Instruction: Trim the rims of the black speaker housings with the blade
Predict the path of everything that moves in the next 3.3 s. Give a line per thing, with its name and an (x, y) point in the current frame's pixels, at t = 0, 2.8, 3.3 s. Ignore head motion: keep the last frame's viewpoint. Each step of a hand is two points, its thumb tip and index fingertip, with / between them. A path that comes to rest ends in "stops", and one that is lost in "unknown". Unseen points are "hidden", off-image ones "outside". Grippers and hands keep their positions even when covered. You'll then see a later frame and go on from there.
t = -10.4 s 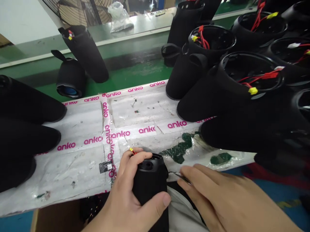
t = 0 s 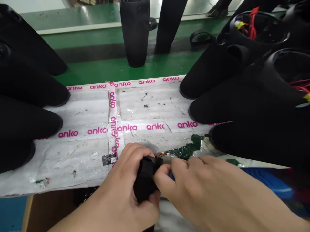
black speaker housing: (146, 186) (132, 126) hidden
blue utility knife: (171, 175) (198, 156) (177, 184)
left hand: (149, 189)/(160, 160) (123, 103)/(93, 62) unknown
right hand: (181, 181)/(170, 177) (198, 150)/(178, 145) (172, 179)/(158, 170)

